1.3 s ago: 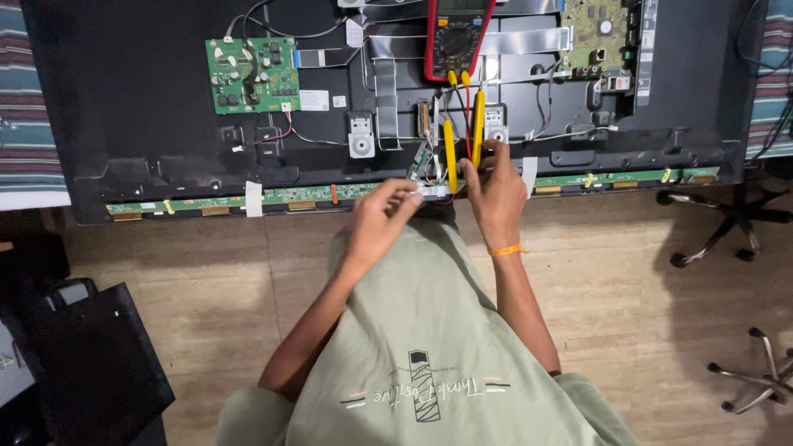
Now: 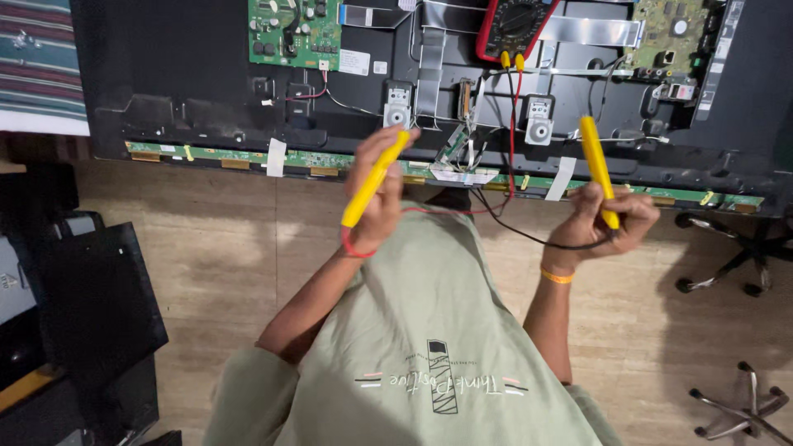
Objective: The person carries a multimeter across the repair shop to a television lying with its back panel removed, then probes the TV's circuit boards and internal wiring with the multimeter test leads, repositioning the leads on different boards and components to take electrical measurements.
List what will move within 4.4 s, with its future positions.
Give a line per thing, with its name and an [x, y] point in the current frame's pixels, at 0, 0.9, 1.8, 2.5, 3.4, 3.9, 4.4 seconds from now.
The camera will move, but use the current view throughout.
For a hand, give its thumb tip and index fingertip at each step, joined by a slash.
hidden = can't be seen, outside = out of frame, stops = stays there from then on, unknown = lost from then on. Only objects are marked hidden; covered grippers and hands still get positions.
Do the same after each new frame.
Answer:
yellow test probe with red lead: [375, 178] [394, 163] [408, 114] [393, 117] [380, 122] [361, 125] [356, 124]
yellow test probe with black lead: [598, 171] [477, 76] [544, 146] [615, 135] [664, 126] [697, 137] [651, 129]
flat silver ribbon cable with white end: [429, 84] [427, 86] [429, 82] [420, 85] [414, 87] [403, 94] [402, 92]
left hand: [399, 165]/[404, 141] [417, 148]/[409, 126] [429, 98]/[422, 93] [412, 98]/[405, 100] [396, 101]/[393, 102] [378, 103]/[377, 105] [374, 102]/[370, 106]
right hand: [599, 180]/[617, 201] [436, 111]/[454, 105] [518, 166]/[532, 173] [602, 158]/[608, 165] [661, 149]/[652, 159] [694, 138]/[702, 131] [645, 113]/[646, 110]

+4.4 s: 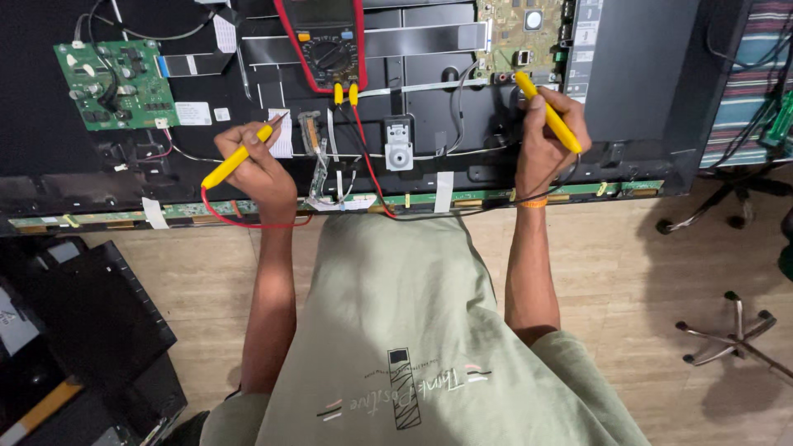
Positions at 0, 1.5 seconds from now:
yellow test probe with red lead: [238, 156] [268, 134]
yellow test probe with black lead: [548, 113] [567, 88]
flat silver ribbon cable with white end: [276, 115] [292, 101]
left hand: [247, 132]/[253, 131] [278, 110]/[279, 112]
right hand: [539, 97]/[542, 92] [558, 69]/[559, 71]

